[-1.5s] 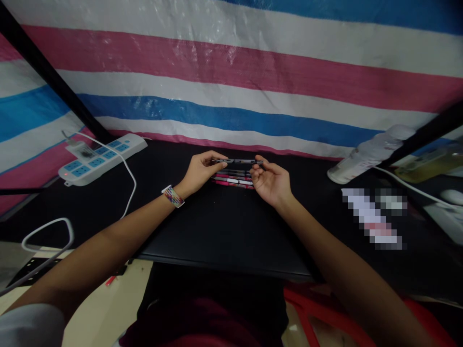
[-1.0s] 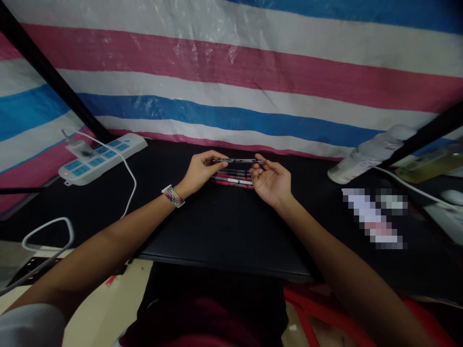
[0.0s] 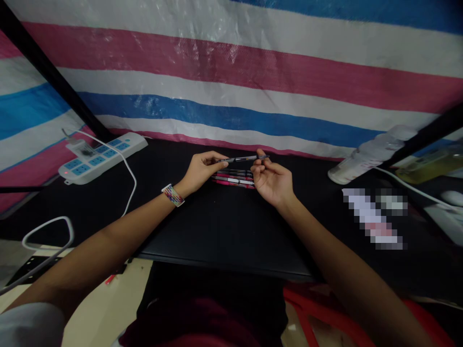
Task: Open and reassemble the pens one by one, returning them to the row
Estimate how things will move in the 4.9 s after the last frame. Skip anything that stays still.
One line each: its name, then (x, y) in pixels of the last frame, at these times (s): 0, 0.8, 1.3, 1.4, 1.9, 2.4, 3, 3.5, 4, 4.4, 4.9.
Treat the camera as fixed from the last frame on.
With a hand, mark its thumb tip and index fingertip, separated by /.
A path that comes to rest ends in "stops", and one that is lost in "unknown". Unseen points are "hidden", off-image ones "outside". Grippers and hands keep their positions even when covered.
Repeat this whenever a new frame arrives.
black pen: (240, 159) (236, 164) (235, 168) stops
red pen with pink grip: (236, 184) (236, 184) (236, 184) (236, 184) (236, 184) (236, 184) (236, 184) (232, 189) (233, 195) (236, 175) (236, 164)
left hand: (231, 164)/(229, 160) (224, 162)/(225, 161) (222, 165)/(224, 167) (222, 164)/(224, 166) (225, 155)/(229, 154) (226, 155)/(232, 159) (225, 158)/(230, 165) (223, 159)/(228, 165) (223, 159)/(228, 166) (238, 173)/(238, 174) (226, 162)/(229, 162)
right hand: (262, 162)/(257, 152) (251, 166)/(247, 162) (250, 171)/(243, 168) (250, 171)/(243, 168) (252, 164)/(246, 158) (251, 163)/(244, 160) (251, 168)/(245, 169) (232, 191)/(228, 196) (230, 196)/(228, 195) (241, 177)/(235, 177) (252, 165)/(250, 162)

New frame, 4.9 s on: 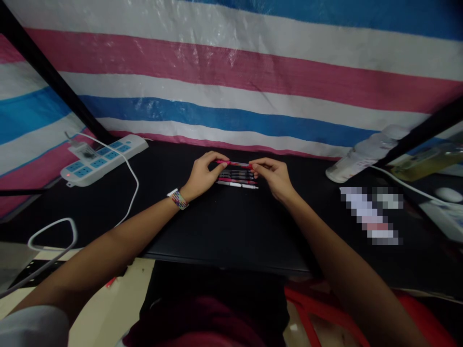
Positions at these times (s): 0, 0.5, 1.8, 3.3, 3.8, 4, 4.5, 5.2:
red pen with pink grip: (236, 164) (236, 165) (237, 162) (239, 157) stops
left hand: (226, 162)/(229, 162) (227, 164)/(228, 166) (228, 160)/(224, 159) (216, 148)/(216, 161) (217, 147)/(214, 160) (216, 152)/(216, 155) stops
right hand: (251, 165)/(249, 163) (250, 165)/(249, 162) (252, 163)/(253, 160) (263, 159)/(263, 156) (268, 159)/(267, 156) (268, 157)/(267, 157) (267, 155)/(268, 158) (268, 159)/(267, 155)

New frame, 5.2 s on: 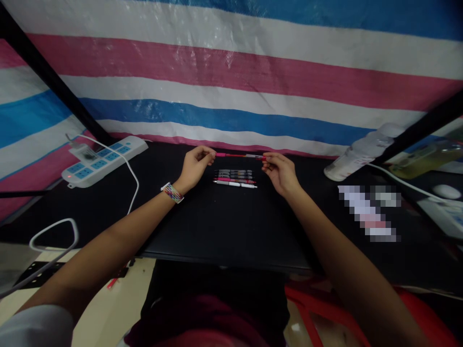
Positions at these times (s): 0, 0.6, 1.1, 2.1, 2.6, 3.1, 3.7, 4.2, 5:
left hand: (214, 154)/(215, 155) (214, 154)/(214, 153) (224, 159)/(222, 163) (222, 164)/(223, 149) (226, 164)/(227, 161) stops
right hand: (266, 158)/(265, 155) (267, 158)/(267, 155) (254, 164)/(253, 160) (252, 163)/(253, 160) (253, 162)/(253, 161) (262, 156)/(245, 153) (263, 158)/(253, 151) stops

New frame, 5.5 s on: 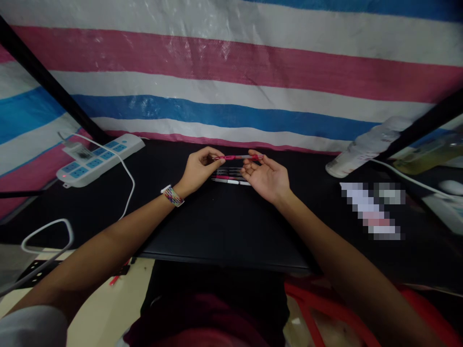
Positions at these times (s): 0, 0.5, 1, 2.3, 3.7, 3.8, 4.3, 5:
red pen with pink grip: (238, 157) (239, 156) (238, 156) (240, 155) (232, 165) (231, 166) (231, 167) (227, 172)
left hand: (226, 159)/(224, 157) (225, 159)/(222, 155) (226, 159)/(223, 157) (225, 159)/(223, 157) (218, 163)/(222, 162) (218, 163)/(222, 163) (218, 163)/(222, 164) (225, 156)/(230, 158)
right hand: (261, 154)/(252, 150) (264, 153)/(251, 148) (262, 154)/(252, 148) (265, 152)/(249, 146) (247, 166)/(239, 167) (247, 166)/(238, 167) (247, 168)/(238, 168) (246, 161)/(240, 156)

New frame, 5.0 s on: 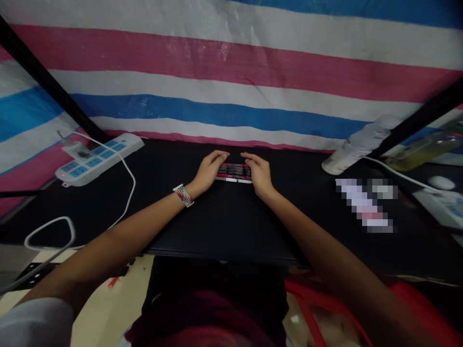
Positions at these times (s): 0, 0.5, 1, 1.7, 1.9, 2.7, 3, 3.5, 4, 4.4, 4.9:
white pen: (234, 180) (234, 180) (234, 180) (227, 189) (226, 190) (229, 160) (230, 162) (230, 157) (232, 157) (241, 151) (243, 150)
left hand: (225, 154)/(230, 156) (223, 158)/(228, 163) (223, 160)/(227, 166) (222, 159)/(226, 165) (224, 159)/(227, 165) (226, 158)/(226, 159) (221, 151)/(218, 171) (225, 155)/(223, 158) (221, 149)/(215, 164) (216, 151)/(214, 150) (214, 149)/(213, 150)
right hand: (245, 159)/(239, 154) (245, 164)/(237, 160) (242, 168)/(236, 170) (227, 192)/(228, 192) (229, 193)/(227, 194) (246, 162)/(244, 161) (243, 163)/(244, 159) (250, 156)/(250, 155) (250, 155)/(251, 155) (259, 150)/(258, 149) (263, 153)/(260, 149)

